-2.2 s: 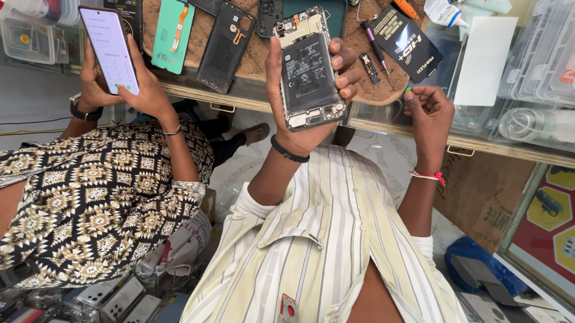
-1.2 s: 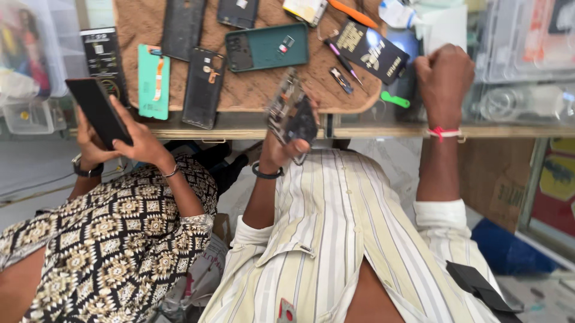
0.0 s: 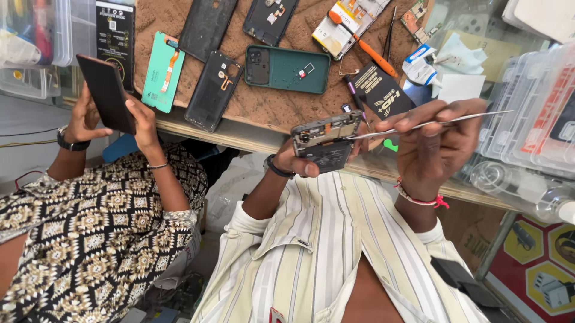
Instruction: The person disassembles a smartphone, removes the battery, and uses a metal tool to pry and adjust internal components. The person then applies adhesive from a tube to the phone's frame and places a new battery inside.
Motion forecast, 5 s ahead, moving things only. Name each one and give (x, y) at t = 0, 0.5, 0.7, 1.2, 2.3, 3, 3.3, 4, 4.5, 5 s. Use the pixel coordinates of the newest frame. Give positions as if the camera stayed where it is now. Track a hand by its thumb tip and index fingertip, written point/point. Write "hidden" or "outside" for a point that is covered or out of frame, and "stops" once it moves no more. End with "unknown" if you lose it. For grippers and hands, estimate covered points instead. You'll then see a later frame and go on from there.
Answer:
opened smartphone with exposed battery: (325, 143) (325, 129) (326, 134) (337, 152) (330, 161) (334, 161) (336, 161) (335, 161) (332, 163) (270, 142)
thin metal pry tool: (427, 125) (391, 108) (399, 117) (412, 143) (411, 143) (394, 148) (401, 157) (400, 152) (403, 162) (404, 120)
left hand: (314, 174)/(356, 131) (313, 129)/(351, 124) (302, 130)/(353, 126) (310, 159)/(361, 154) (323, 161)/(354, 150) (328, 159)/(356, 153) (332, 157)/(359, 156) (331, 157)/(360, 155) (327, 157)/(358, 160) (239, 128)/(276, 126)
right hand: (434, 123)/(441, 117) (400, 102)/(405, 99) (399, 116)/(408, 111) (416, 142)/(426, 141) (423, 137)/(433, 136) (400, 145)/(407, 143) (400, 154)/(412, 158) (402, 151)/(411, 150) (396, 160)/(413, 160) (401, 113)/(396, 117)

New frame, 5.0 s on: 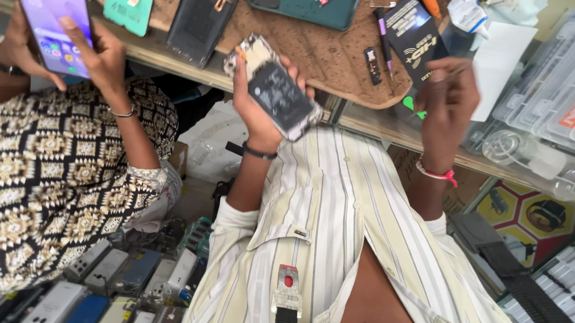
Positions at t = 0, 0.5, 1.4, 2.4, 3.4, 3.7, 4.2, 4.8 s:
opened smartphone with exposed battery: (273, 87) (288, 67) (291, 49) (306, 58) (296, 70) (278, 62) (264, 54) (268, 59)
thin metal pry tool: (440, 76) (348, 126) (306, 129) (312, 135) (313, 145) (363, 137) (337, 137) (379, 85)
left hand: (235, 64)/(282, 67) (249, 29)/(298, 39) outside/(314, 25) outside/(332, 38) (274, 7)/(324, 48) (237, 1)/(307, 41) (207, 17)/(299, 28) (230, 13)/(288, 48)
right hand: (437, 67)/(429, 72) (324, 123)/(308, 113) (287, 122)/(273, 97) (296, 123)/(284, 102) (288, 132)/(284, 119) (382, 126)/(357, 129) (328, 137)/(312, 146) (372, 83)/(371, 96)

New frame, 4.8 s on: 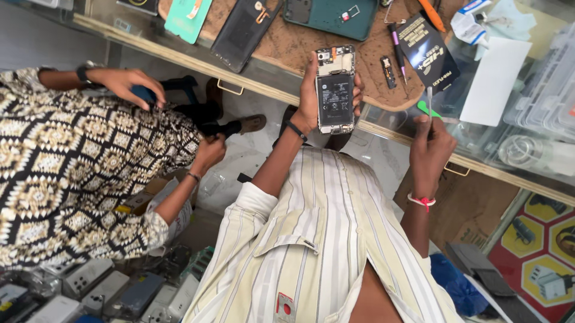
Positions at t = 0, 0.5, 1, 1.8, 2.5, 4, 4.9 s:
opened smartphone with exposed battery: (336, 90) (325, 86) (324, 83) (333, 83) (331, 84) (333, 72) (436, 61)
thin metal pry tool: (429, 115) (427, 104) (444, 121) (443, 124) (435, 124) (505, 70) (504, 60)
left hand: (308, 52)/(355, 80) (288, 60)/(340, 71) (286, 61)/(337, 63) (295, 55)/(347, 64) (297, 53)/(345, 60) (296, 44)/(348, 57) (410, 21)/(464, 42)
right hand: (424, 113)/(421, 125) (429, 105)/(432, 102) (433, 107)/(445, 128) (443, 117)/(444, 111) (427, 118)/(448, 137) (524, 5)/outside outside

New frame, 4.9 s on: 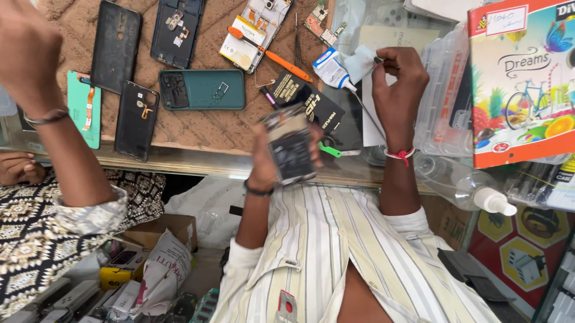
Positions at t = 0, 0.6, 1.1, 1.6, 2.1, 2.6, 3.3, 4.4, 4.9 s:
opened smartphone with exposed battery: (290, 145) (352, 107) (337, 119) (236, 151) (231, 170) (235, 184) (242, 182) (271, 140) (299, 153)
left hand: (253, 126)/(309, 121) (336, 49)/(370, 77) (316, 79)/(355, 98) (183, 130)/(238, 98) (185, 155)/(237, 125) (194, 164)/(254, 147) (203, 160)/(262, 148) (228, 103)/(299, 108) (252, 128)/(299, 112)
right hand: (379, 62)/(381, 51) (382, 66)/(387, 61) (388, 62)/(392, 57) (331, 85)/(333, 85) (363, 70)/(360, 64) (374, 75)/(367, 68) (373, 80)/(366, 75) (370, 118)/(374, 116) (299, 191)/(334, 160)

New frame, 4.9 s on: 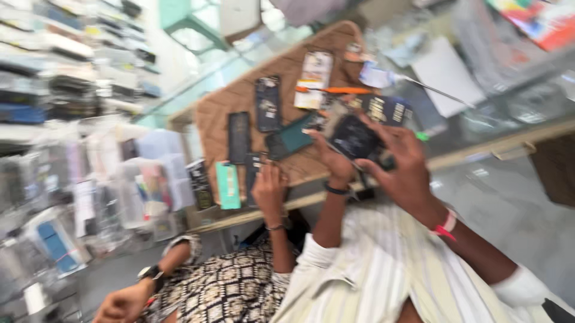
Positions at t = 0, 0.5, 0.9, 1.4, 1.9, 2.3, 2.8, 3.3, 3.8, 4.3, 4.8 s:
opened smartphone with exposed battery: (350, 135) (337, 139) (336, 154) (331, 165) (339, 177) (345, 178) (350, 177) (317, 163) (328, 164) (325, 167) (319, 166)
left hand: (309, 131)/(342, 106) (304, 152)/(342, 114) (304, 166)/(340, 132) (302, 177)/(336, 144) (317, 193)/(352, 153) (322, 193)/(357, 156) (329, 190)/(363, 153) (277, 156)/(316, 135) (290, 156)/(327, 137) (286, 160)/(325, 140) (278, 168)/(316, 138)
right hand: (361, 164)/(377, 124) (354, 179)/(364, 129) (356, 188)/(358, 143) (352, 199)/(351, 154) (355, 196)/(351, 170) (359, 195)/(354, 174) (361, 195)/(355, 180) (355, 192)/(353, 182) (355, 197)/(346, 186) (360, 204)/(356, 192) (358, 188)/(359, 165)

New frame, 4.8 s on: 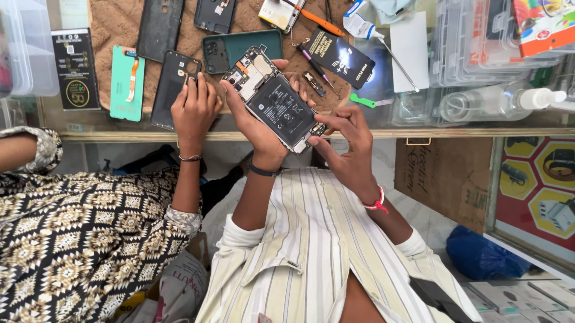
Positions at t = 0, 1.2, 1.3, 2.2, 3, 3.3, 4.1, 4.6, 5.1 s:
opened smartphone with exposed battery: (274, 100) (295, 89) (302, 83) (346, 78) (331, 87) (324, 88) (317, 97) (312, 100) (318, 102)
left hand: (219, 83)/(282, 63) (264, 77)/(302, 68) (299, 81)/(282, 58) (335, 69)/(365, 48) (305, 73)/(350, 68) (293, 72)/(343, 72) (301, 84)/(334, 73) (300, 91)/(330, 76) (311, 98)/(335, 85)
right hand: (308, 140)/(319, 115) (309, 115)/(317, 94) (310, 122)/(320, 94) (335, 129)/(354, 100) (321, 132)/(356, 106) (317, 132)/(351, 106) (313, 139)/(342, 110) (313, 142)/(340, 114) (317, 143)/(342, 114)

